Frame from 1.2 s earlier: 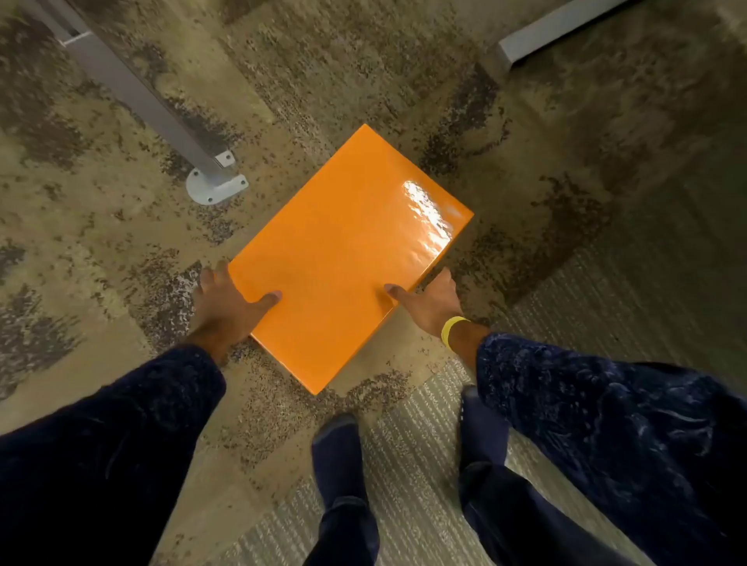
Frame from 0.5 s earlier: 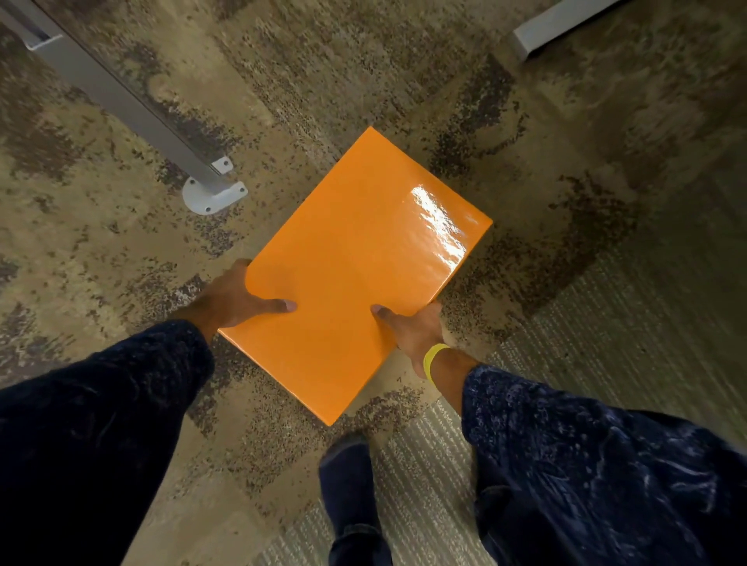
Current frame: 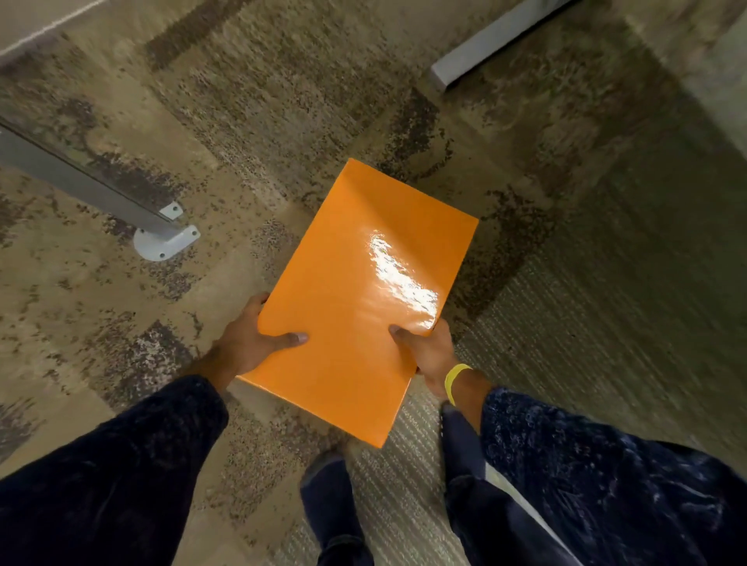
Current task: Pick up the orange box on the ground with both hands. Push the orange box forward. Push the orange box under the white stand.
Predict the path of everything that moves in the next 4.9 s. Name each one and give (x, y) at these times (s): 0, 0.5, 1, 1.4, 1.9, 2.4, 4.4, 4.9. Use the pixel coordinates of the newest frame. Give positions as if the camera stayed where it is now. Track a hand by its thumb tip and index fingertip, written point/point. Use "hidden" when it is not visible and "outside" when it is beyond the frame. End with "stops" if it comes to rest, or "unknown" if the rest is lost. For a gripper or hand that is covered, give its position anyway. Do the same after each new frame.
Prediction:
orange box: (361, 299) (455, 208) (497, 154) (505, 145) (516, 138) (530, 126) (525, 110) (546, 66)
left hand: (306, 334)/(276, 294) (404, 242)/(385, 202) (448, 185)/(433, 141) (455, 171)/(438, 128) (464, 177)/(447, 112) (491, 175)/(485, 108) (464, 130)/(456, 109) unknown
right hand: (391, 320)/(420, 318) (484, 236)/(502, 241) (521, 184)/(532, 189) (524, 174)/(537, 186) (518, 183)/(563, 173) (497, 193)/(542, 156) (495, 181)/(526, 189) (527, 117)/(549, 135)

